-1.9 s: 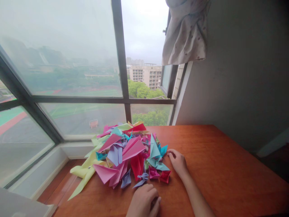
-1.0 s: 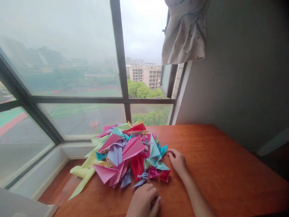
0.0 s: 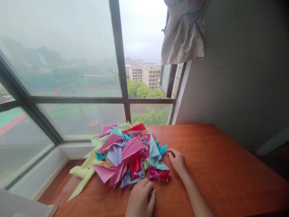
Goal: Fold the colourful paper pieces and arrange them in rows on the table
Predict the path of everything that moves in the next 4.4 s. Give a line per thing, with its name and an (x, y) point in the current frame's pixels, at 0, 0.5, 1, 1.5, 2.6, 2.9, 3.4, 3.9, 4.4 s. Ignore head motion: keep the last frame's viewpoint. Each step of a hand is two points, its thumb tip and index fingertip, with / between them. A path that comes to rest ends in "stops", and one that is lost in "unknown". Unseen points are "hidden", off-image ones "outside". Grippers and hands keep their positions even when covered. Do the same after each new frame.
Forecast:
lavender paper plane: (115, 155) (115, 155) (115, 155) (115, 155) (115, 155) (115, 155) (113, 156) (153, 145) (172, 148)
wide pink paper plane: (104, 173) (104, 173) (104, 173) (104, 173) (104, 173) (104, 173) (105, 170) (117, 158) (148, 162)
left hand: (152, 191)/(154, 195) (165, 201)/(166, 201) (170, 191)/(173, 190) (169, 190)/(172, 190) (154, 196)/(161, 194) (105, 188)/(106, 181) (101, 179)/(106, 171) (112, 164)/(114, 160) (145, 155)/(152, 148)
right hand: (170, 153)/(166, 152) (170, 153)/(166, 152) (170, 153)/(166, 152) (170, 153)/(166, 152) (134, 155)/(129, 154) (114, 165)/(112, 156) (115, 164)/(115, 159) (162, 147)/(164, 143) (182, 152)/(180, 150)

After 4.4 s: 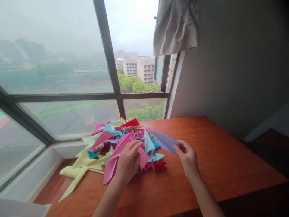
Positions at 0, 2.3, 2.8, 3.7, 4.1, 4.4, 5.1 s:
lavender paper plane: (165, 142) (162, 124) stops
pink paper plane: (126, 146) (126, 146) (126, 146) (124, 145) (127, 145) (127, 144) (140, 137)
right hand: (174, 145)/(173, 143) (164, 128)/(165, 129) (165, 126)/(167, 124) (170, 129)/(169, 128) (169, 128)/(169, 127) (169, 128)/(168, 127) (158, 135)/(156, 131)

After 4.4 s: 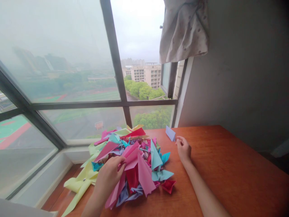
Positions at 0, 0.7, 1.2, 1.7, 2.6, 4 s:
pink paper plane: (131, 158) (144, 152) (153, 154) (151, 151) (183, 137) (179, 133)
left hand: (124, 163)/(125, 163) (137, 155)/(139, 156) (153, 154)/(152, 157) (144, 150)/(146, 151) (128, 148)/(131, 146) (125, 155)/(127, 155)
right hand: (178, 139)/(177, 138) (166, 149)/(163, 144) (159, 154)/(155, 154) (164, 149)/(162, 149) (186, 142)/(186, 143) (190, 138)/(191, 136)

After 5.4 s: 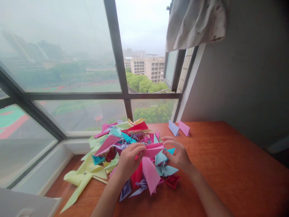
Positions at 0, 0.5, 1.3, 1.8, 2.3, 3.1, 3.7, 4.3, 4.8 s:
pink paper plane: (153, 150) (155, 151) (153, 147) (204, 128) (195, 128) stops
left hand: (144, 151)/(147, 151) (146, 153)/(148, 153) (142, 148)/(142, 143) (140, 146)/(140, 143) (139, 146)/(140, 143) (138, 145)/(140, 144) (138, 145)/(140, 144) (138, 146)/(140, 144) (135, 147)/(138, 145)
right hand: (164, 151)/(163, 146) (165, 148)/(162, 150) (166, 147)/(163, 147) (207, 136)/(207, 137) (198, 133)/(198, 132) (198, 131)/(198, 132) (197, 132)/(196, 133) (205, 133)/(205, 130) (207, 137)/(206, 134)

